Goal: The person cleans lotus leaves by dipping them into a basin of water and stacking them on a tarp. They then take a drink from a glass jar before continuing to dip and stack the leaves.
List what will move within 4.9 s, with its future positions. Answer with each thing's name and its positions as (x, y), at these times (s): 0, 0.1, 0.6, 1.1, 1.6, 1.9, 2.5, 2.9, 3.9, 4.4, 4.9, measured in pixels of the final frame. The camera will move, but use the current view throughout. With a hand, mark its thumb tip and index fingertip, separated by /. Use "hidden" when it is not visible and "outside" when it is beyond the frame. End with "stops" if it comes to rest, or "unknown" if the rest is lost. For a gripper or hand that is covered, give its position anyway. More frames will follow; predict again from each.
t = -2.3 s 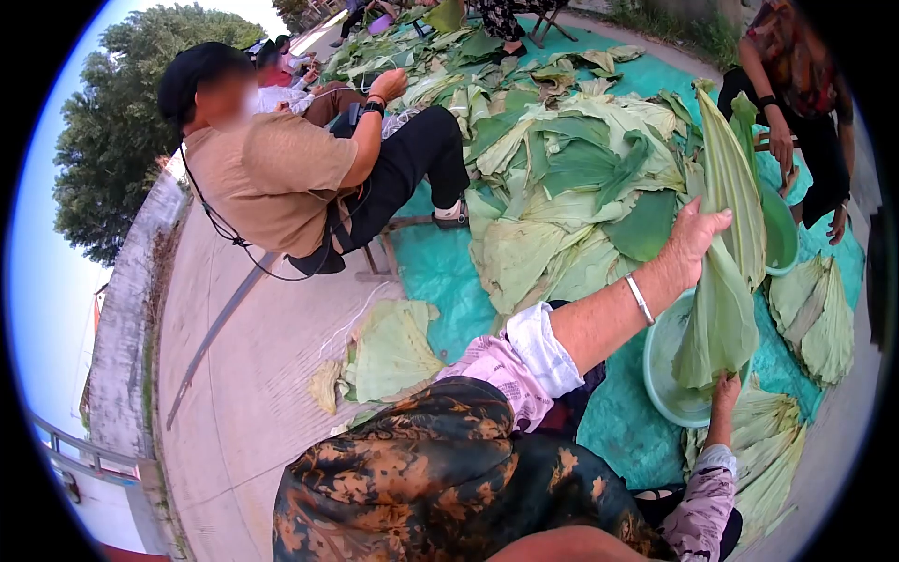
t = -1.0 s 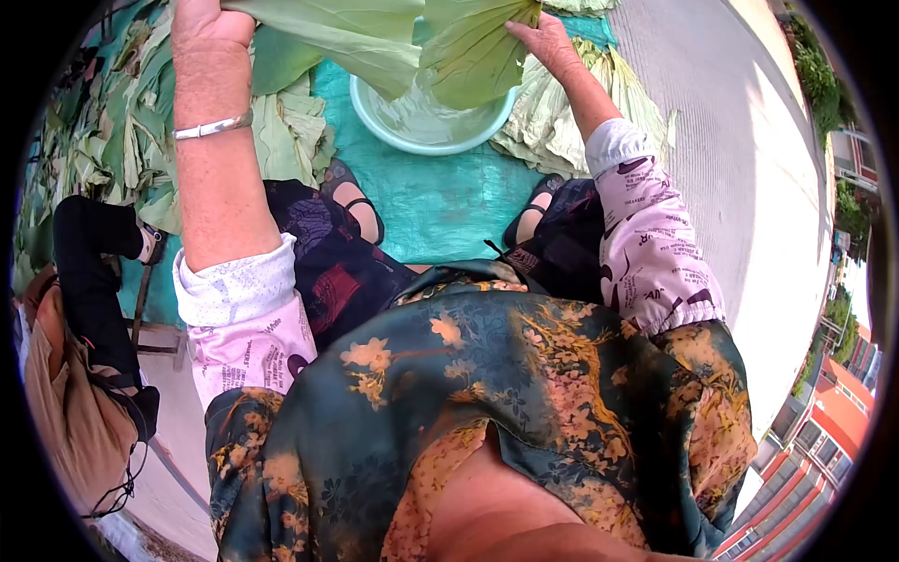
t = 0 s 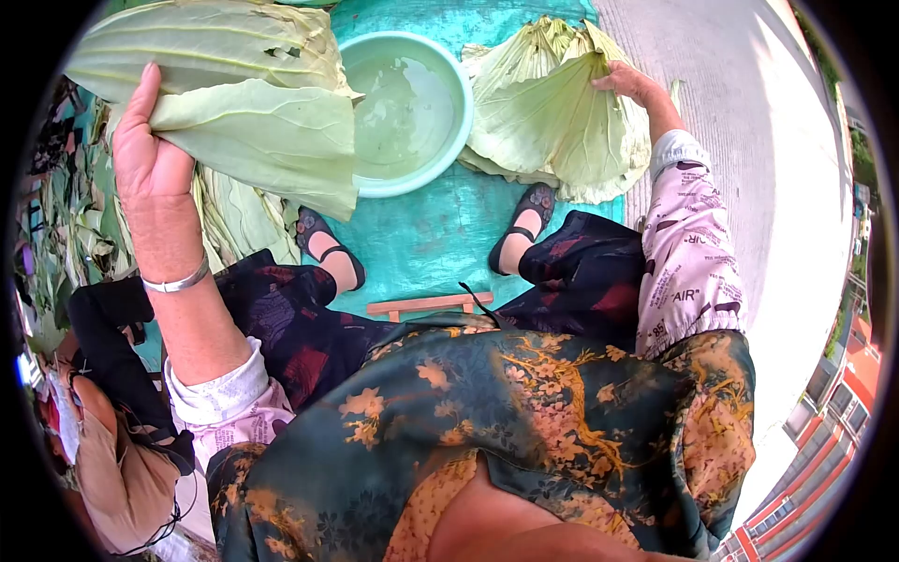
fan-shaped pale green lotus leaf: (551, 124) (570, 109) (644, 98) (527, 72) stops
veined yellow-green lotus leaf: (218, 48) (219, 45) (229, 26) outside outside (416, 2) (422, 1) outside outside (454, 41) (446, 44)
folded grey-green lotus leaf: (267, 140) (266, 144) (267, 141) (312, 111) (369, 109) (386, 118) (376, 119) (392, 123) (390, 84) (366, 73) (355, 70)
left hand: (151, 67)/(161, 56) (147, 69)/(160, 53) (135, 49)/(155, 29) outside outside (397, 5)/outside (400, 17)/outside (411, 16)/outside outside outside outside
right hand: (593, 81)/(593, 74) (593, 73)/(592, 62) (613, 55)/(626, 38) (589, 73)/(601, 46) outside outside outside outside outside outside outside

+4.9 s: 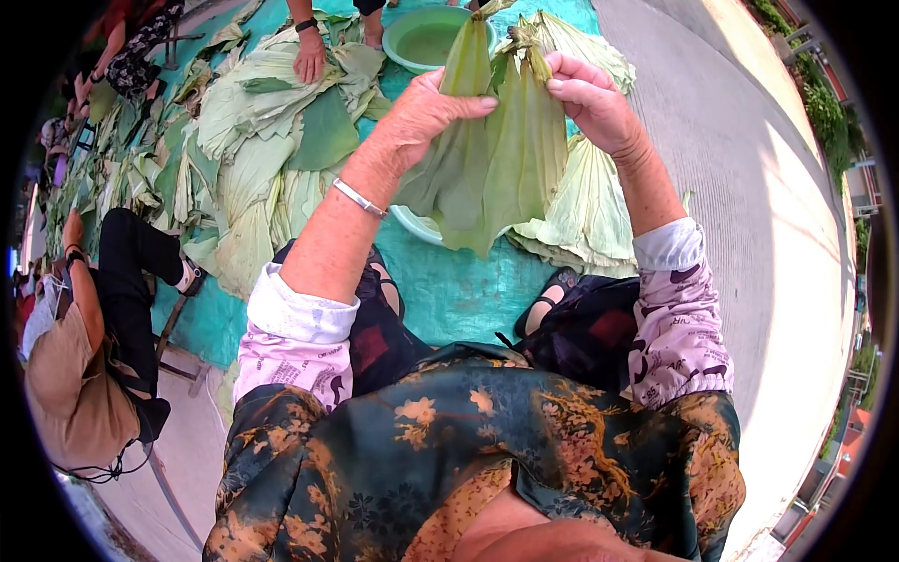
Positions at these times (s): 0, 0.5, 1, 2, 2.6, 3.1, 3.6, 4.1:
veined yellow-green lotus leaf: (525, 148) (523, 156) (505, 158) (494, 165) (476, 184) (472, 186) (491, 161) (531, 134)
folded grey-green lotus leaf: (452, 152) (444, 140) (442, 135) (369, 167) (376, 164) (393, 160) (397, 150) (396, 106)
left hand: (495, 101)/(496, 80) (488, 104)/(488, 86) (485, 109)/(478, 86) (388, 70)/(382, 63) (387, 54)/(384, 49) (406, 33)/(402, 29) (401, 38)/(396, 33) (405, 38)/(389, 31)
right hand: (554, 83)/(540, 78) (557, 82)/(542, 76) (512, 105)/(502, 83) (516, 111)/(519, 107) (491, 145)/(496, 137) (488, 140)/(491, 133) (515, 108)/(517, 103) (559, 90)/(558, 82)

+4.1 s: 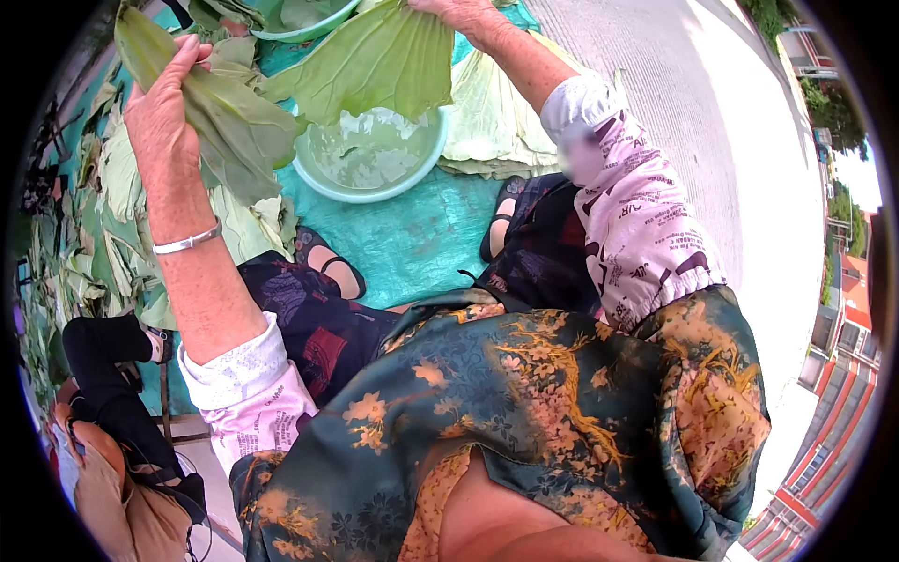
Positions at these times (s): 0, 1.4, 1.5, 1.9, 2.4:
veined yellow-green lotus leaf: (377, 62) (595, 101) (596, 101) (561, 101) (561, 101)
folded grey-green lotus leaf: (218, 110) (190, 198) (188, 203) (204, 189) (270, 108)
left hand: (193, 42)/(182, 42) (170, 145)/(167, 140) (172, 152)/(167, 146) (208, 142)/(198, 129) (309, 77)/(303, 57)
right hand: (412, 3)/outside (600, 18)/(616, 7) (590, 39)/(612, 28) (557, 53)/(580, 37) outside

